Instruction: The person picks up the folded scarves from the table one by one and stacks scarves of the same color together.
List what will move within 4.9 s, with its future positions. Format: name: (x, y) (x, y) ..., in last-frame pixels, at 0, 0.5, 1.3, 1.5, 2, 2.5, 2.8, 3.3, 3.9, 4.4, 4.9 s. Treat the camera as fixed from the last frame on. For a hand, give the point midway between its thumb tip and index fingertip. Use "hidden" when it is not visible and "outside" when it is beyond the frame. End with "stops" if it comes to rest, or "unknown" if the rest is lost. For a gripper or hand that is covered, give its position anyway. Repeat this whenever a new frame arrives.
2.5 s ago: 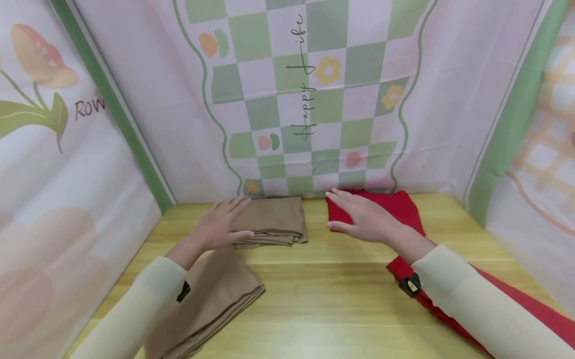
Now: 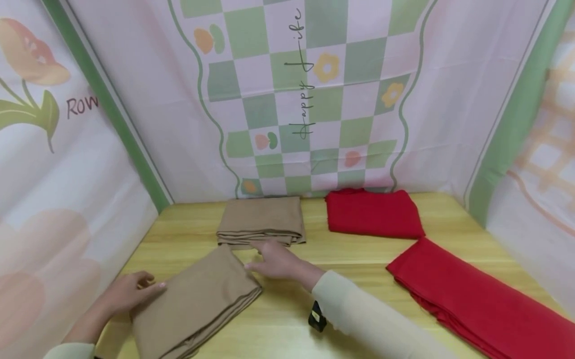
folded tan scarf: (193, 302) (193, 302) (194, 301) (193, 300) (195, 299) (195, 299) (194, 298) (191, 298) (191, 295) (196, 288) (202, 282)
left hand: (170, 283) (170, 290) (163, 298) (164, 298) (163, 301) (164, 300) (163, 296) (163, 286) (161, 272) (170, 268) (176, 262)
right hand: (259, 254) (258, 265) (257, 278) (258, 277) (258, 276) (259, 278) (258, 277) (254, 275) (255, 269) (253, 263) (260, 259)

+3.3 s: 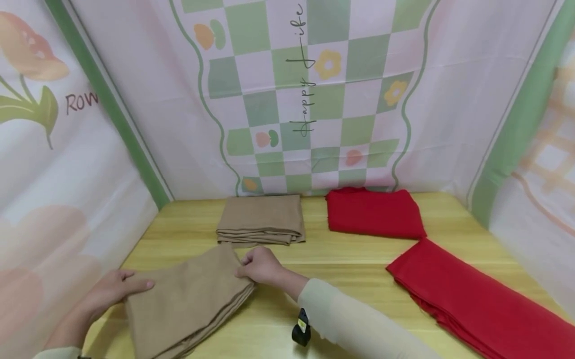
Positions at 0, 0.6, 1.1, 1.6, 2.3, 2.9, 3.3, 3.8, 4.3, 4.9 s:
folded tan scarf: (188, 298) (189, 293) (194, 286) (201, 280) (214, 272) (224, 269) (230, 267) (237, 267) (244, 268) (248, 272)
left hand: (162, 284) (160, 269) (170, 266) (175, 260) (184, 251) (198, 244) (203, 242) (211, 238) (215, 239) (222, 242)
right hand: (253, 274) (254, 268) (252, 262) (259, 258) (273, 256) (284, 257) (291, 262) (297, 265) (303, 269) (307, 278)

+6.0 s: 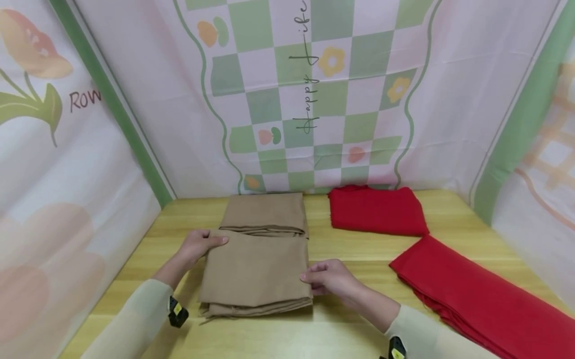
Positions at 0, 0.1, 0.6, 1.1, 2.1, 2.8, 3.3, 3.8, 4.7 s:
left hand: (234, 242) (233, 242) (235, 243) (235, 246) (237, 248) (235, 247) (232, 244) (228, 240) (223, 220)
right hand: (313, 277) (313, 277) (314, 279) (314, 282) (316, 284) (317, 284) (320, 282) (323, 277) (322, 232)

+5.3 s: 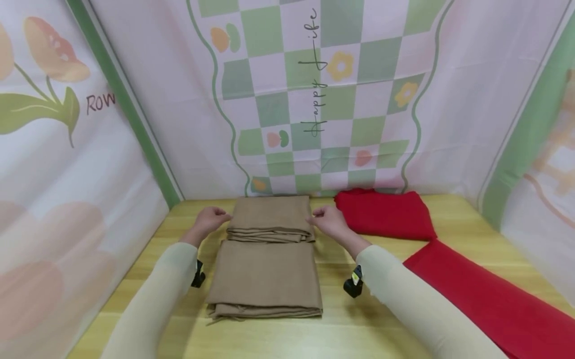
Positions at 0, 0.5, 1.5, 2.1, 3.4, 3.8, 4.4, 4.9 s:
left hand: (240, 215) (241, 222) (247, 224) (249, 225) (249, 225) (246, 221) (243, 212) (240, 208)
right hand: (322, 216) (320, 220) (320, 222) (316, 224) (312, 224) (313, 215) (312, 208) (310, 204)

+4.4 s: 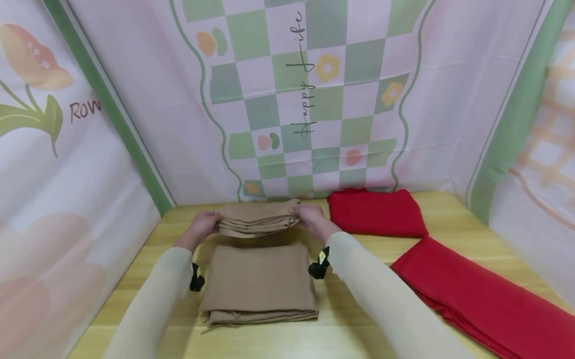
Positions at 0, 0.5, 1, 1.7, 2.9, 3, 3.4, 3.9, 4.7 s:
folded tan scarf: (258, 218) (256, 216) (254, 219) (254, 222) (253, 229) (253, 231) (254, 235) (254, 241) (255, 251)
left hand: (235, 216) (232, 212) (231, 211) (229, 213) (226, 219) (226, 220) (225, 224) (223, 231) (222, 241)
right hand: (304, 209) (302, 205) (301, 204) (301, 205) (300, 214) (300, 215) (302, 219) (302, 228) (306, 238)

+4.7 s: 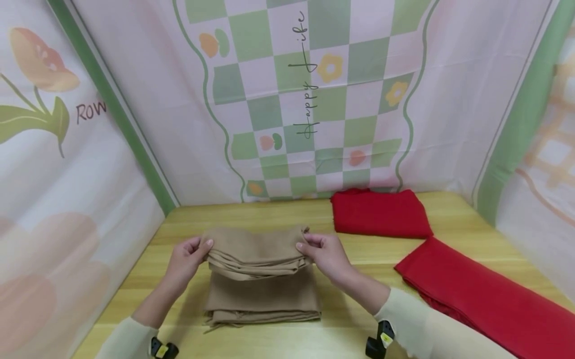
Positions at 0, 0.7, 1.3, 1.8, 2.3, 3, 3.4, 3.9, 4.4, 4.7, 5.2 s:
folded tan scarf: (258, 252) (258, 259) (260, 264) (260, 267) (260, 270) (260, 273) stops
left hand: (225, 242) (226, 249) (229, 255) (229, 258) (227, 263) (225, 276) (225, 279) stops
right hand: (308, 239) (312, 248) (313, 256) (312, 261) (313, 269) (313, 277) (318, 283) stops

